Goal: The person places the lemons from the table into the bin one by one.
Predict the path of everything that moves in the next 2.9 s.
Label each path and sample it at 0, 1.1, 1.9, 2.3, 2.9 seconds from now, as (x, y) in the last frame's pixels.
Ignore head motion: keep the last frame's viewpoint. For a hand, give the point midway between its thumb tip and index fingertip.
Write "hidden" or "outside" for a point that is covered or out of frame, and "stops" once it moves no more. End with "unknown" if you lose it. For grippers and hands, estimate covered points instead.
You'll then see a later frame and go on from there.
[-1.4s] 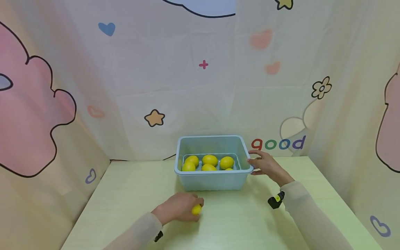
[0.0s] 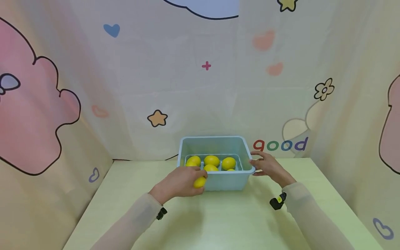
yellow lemon: (199, 182) (205, 152) (206, 139) (206, 136) (202, 138)
left hand: (206, 180) (213, 153) (214, 141) (214, 139) (210, 141)

